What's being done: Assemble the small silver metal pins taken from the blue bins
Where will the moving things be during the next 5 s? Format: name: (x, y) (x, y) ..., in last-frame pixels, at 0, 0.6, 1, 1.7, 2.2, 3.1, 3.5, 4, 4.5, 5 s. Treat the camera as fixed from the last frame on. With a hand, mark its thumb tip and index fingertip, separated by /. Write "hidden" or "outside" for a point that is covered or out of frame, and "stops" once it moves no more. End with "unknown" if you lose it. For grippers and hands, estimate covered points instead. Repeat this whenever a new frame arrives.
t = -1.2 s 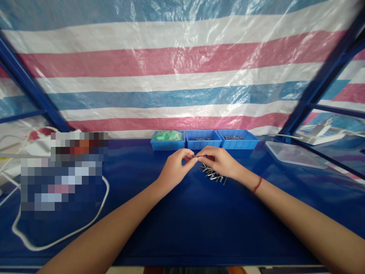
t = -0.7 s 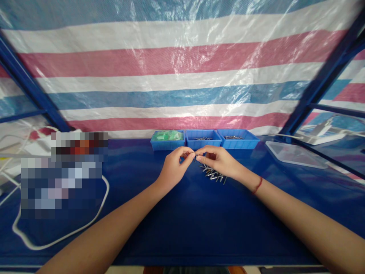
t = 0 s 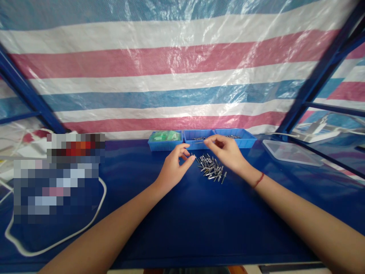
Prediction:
small silver metal pin: hidden hidden (203, 170) (198, 169) (193, 155) (217, 135) hidden hidden hidden hidden
small silver metal pin: hidden hidden hidden hidden hidden hidden (197, 165) (198, 165) (195, 157) (194, 157)
left hand: (193, 157)/(191, 147) (203, 173)/(203, 175) (200, 170)/(200, 172) (197, 166)/(196, 169) (191, 154)/(194, 160) (195, 163)/(195, 161) (193, 165)/(194, 168) (195, 167)/(195, 167) (193, 160)/(195, 162) (193, 160)/(193, 160)
right hand: (206, 140)/(206, 145) (223, 133)/(223, 129) (210, 143)/(207, 143) (205, 152)/(202, 155) (197, 155)/(196, 156) (218, 135)/(218, 142) (223, 133)/(220, 141) (204, 150)/(205, 156) (198, 158)/(197, 158) (199, 156)/(197, 157)

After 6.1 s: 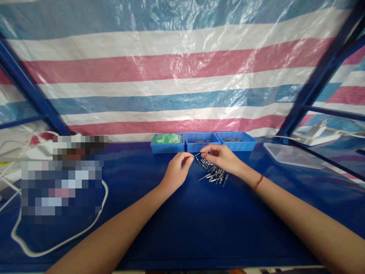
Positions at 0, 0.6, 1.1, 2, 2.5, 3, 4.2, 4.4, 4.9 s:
small silver metal pin: (197, 155) (195, 156) (193, 153) (254, 121) hidden hidden hidden hidden hidden
left hand: (191, 158)/(193, 158) (194, 159)/(195, 158) (195, 160)/(195, 158) (200, 169)/(201, 172) (196, 160)/(198, 159) (200, 162)/(199, 162) (211, 178)/(212, 180) (205, 174)/(208, 171) (201, 172)/(201, 175)
right hand: (202, 155)/(201, 154) (199, 156)/(197, 158) (198, 158)/(196, 164) (258, 114)/(255, 122) (203, 163)/(201, 164) (202, 166)/(199, 167) (226, 142)/(224, 141) (220, 149)/(216, 149) (213, 159)/(209, 160)

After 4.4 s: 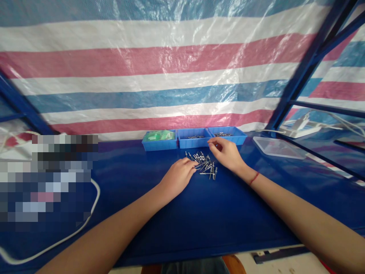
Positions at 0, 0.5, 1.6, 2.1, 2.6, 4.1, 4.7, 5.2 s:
small silver metal pin: hidden (196, 167) (190, 157) (219, 134) hidden hidden hidden hidden
small silver metal pin: hidden hidden hidden hidden (196, 165) (195, 156) (218, 134) hidden
left hand: (196, 169)/(200, 166) (193, 167)/(193, 171) (192, 160)/(191, 159) (193, 166)/(197, 159) (192, 163)/(194, 166) (191, 158)/(192, 159) (200, 168)/(204, 168) (201, 172)/(201, 175)
right hand: (211, 144)/(207, 144) (204, 154)/(200, 155) (199, 158)/(197, 158) (219, 135)/(219, 140) (210, 146)/(208, 149) (201, 156)/(199, 156) (222, 135)/(221, 139) (220, 137)/(218, 138)

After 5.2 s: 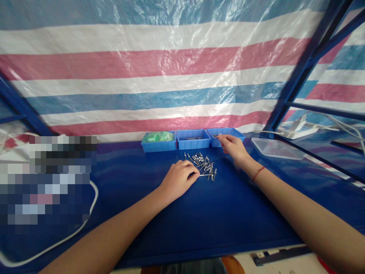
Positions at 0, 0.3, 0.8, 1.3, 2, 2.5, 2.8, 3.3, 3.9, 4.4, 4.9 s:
small silver metal pin: (204, 175) (193, 162) (193, 156) (191, 157) (223, 136) hidden hidden hidden hidden hidden hidden
small silver metal pin: hidden hidden hidden hidden hidden hidden hidden (196, 168) (193, 159) (195, 156) (218, 136)
left hand: (199, 173)/(199, 176) (189, 161)/(191, 165) (188, 159)/(190, 160) (191, 160)/(192, 158) (211, 189)/(216, 179) (202, 176)/(201, 178) (195, 171)/(197, 172) (192, 167)/(191, 170) (191, 160)/(193, 160) (189, 160)/(191, 160) (194, 168)/(193, 163)
right hand: (218, 138)/(216, 139) (203, 155)/(200, 154) (199, 154)/(197, 155) (198, 157)/(195, 158) (226, 131)/(223, 138) (217, 137)/(213, 144) (204, 150)/(205, 157) (198, 162)/(197, 164) (195, 163)/(191, 165) (199, 156)/(196, 156) (218, 136)/(215, 141)

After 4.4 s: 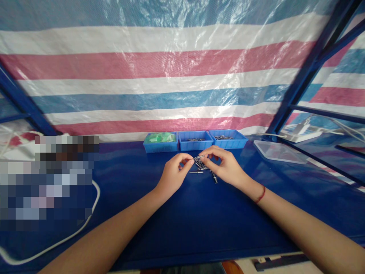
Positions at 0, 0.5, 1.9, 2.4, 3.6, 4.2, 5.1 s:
small silver metal pin: (197, 158) (221, 138) hidden hidden hidden hidden hidden
small silver metal pin: hidden hidden hidden hidden (196, 161) (198, 158) (219, 137)
left hand: (192, 161)/(193, 161) (196, 170)/(195, 164) (192, 160)/(193, 159) (193, 160)/(195, 161) (191, 161)/(195, 162) (195, 163)/(196, 160) (197, 173)/(196, 171)
right hand: (202, 158)/(199, 158) (221, 138)/(218, 143) (196, 164)/(194, 166) (199, 160)/(199, 164) (202, 162)/(199, 161) (199, 159)/(199, 160) (222, 138)/(220, 143)

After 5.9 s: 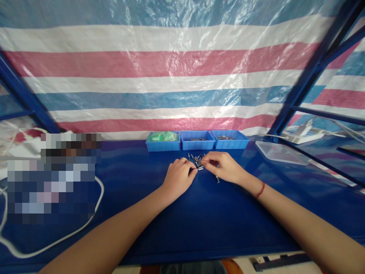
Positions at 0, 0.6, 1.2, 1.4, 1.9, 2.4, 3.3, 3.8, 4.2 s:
small silver metal pin: (200, 168) (197, 166) (199, 160) (198, 159) (200, 158) hidden hidden hidden hidden
small silver metal pin: hidden hidden hidden hidden (198, 170) (199, 169) (199, 159) (200, 158) (202, 156)
left hand: (196, 169)/(196, 170) (194, 164)/(196, 166) (197, 161)/(198, 162) (196, 161)/(198, 161) (196, 161)/(198, 162) (197, 171)/(197, 173) (196, 160)/(197, 157) (194, 158)/(196, 157) (197, 161)/(199, 160)
right hand: (204, 163)/(203, 168) (201, 169)/(199, 172) (199, 165)/(195, 166) (200, 163)/(198, 164) (203, 158)/(203, 161) (232, 138)/(231, 140) (200, 163)/(198, 165) (202, 160)/(201, 161) (206, 155)/(206, 160)

